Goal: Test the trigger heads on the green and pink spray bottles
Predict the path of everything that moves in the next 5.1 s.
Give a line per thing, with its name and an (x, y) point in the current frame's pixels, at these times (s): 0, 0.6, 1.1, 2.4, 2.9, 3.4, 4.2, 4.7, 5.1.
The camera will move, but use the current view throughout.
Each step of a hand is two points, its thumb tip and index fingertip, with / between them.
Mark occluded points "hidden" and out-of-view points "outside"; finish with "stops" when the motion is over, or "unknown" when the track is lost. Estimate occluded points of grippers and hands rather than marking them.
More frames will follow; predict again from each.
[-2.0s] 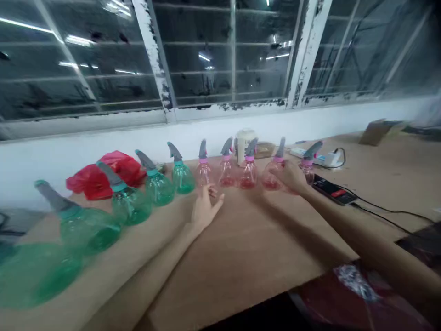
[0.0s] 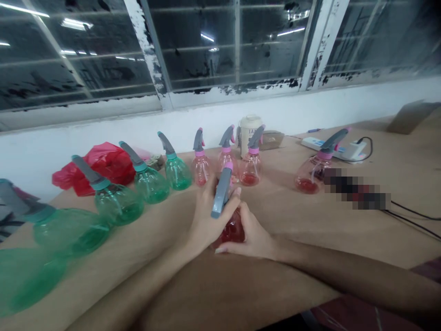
left hand: (238, 190)/(232, 187) (237, 191)/(234, 183) (239, 188)/(234, 189) (239, 191)/(237, 188) (238, 191)/(235, 189) (240, 190)/(238, 189) (240, 191)/(238, 189) (238, 191)/(236, 197) (239, 190)/(238, 188)

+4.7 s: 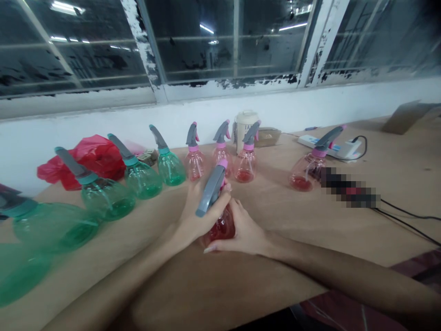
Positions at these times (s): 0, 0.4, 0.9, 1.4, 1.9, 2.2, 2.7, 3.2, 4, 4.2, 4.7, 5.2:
pink spray bottle: (219, 215) (219, 215) (219, 215) (219, 215) (217, 216) (215, 223) (284, 200) (279, 182) (273, 164) stops
pink spray bottle: (307, 169) (307, 169) (307, 169) (307, 169) (307, 169) (307, 169) (307, 169) (307, 169) (315, 175) (313, 172) (316, 185) (260, 245)
left hand: (229, 189)/(226, 194) (230, 187)/(229, 185) (230, 188)/(229, 184) (229, 189)/(231, 187) (231, 187)/(230, 183) (234, 190)/(230, 181) (223, 195)/(220, 185) (230, 206)/(226, 195) (230, 206)/(226, 193) (230, 206)/(226, 193) (230, 206)/(227, 194) (251, 222)/(239, 190)
right hand: (206, 253)/(211, 199) (207, 253)/(211, 204) (208, 252)/(212, 204) (207, 252)/(210, 202) (207, 251)/(212, 200) (208, 252)/(214, 195) (273, 201)/(283, 179) unknown

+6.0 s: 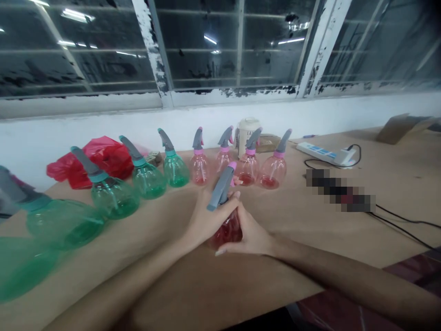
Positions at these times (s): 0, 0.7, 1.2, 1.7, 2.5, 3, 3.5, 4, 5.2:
pink spray bottle: (227, 219) (233, 216) stops
right hand: (218, 257)/(223, 194) (221, 256)/(222, 196) (223, 252)/(223, 198) (223, 253)/(225, 195) (222, 256)/(223, 199) (223, 252)/(224, 201) (223, 253)/(224, 199) (223, 253)/(224, 206) (224, 254)/(224, 201)

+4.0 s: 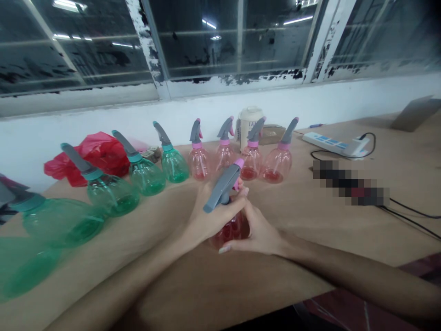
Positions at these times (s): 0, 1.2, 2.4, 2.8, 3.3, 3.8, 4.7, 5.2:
left hand: (244, 191)/(241, 189) (242, 191)/(240, 191) (242, 192)/(241, 189) (242, 193)/(241, 189) (244, 192)/(243, 192) (241, 188)/(236, 189) (249, 215)/(242, 196) (253, 223)/(248, 202)

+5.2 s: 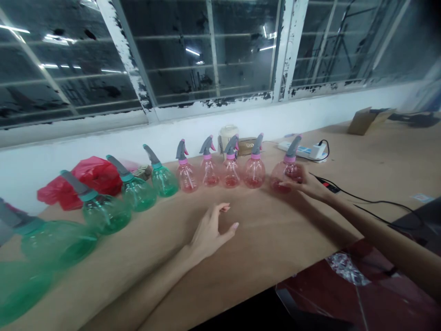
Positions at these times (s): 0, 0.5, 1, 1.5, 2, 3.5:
left hand: (234, 225)/(229, 208) (237, 228)/(231, 211) (232, 223)/(229, 211) (225, 216)/(223, 206) (214, 187)/(201, 175) (216, 188)/(200, 174)

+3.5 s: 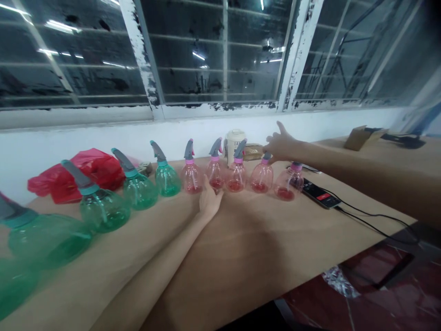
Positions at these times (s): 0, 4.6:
green spray bottle: (15, 288) (242, 218)
left hand: (220, 190)/(205, 175) (258, 249)/(240, 210)
right hand: (266, 164)/(266, 152) (227, 198)/(223, 189)

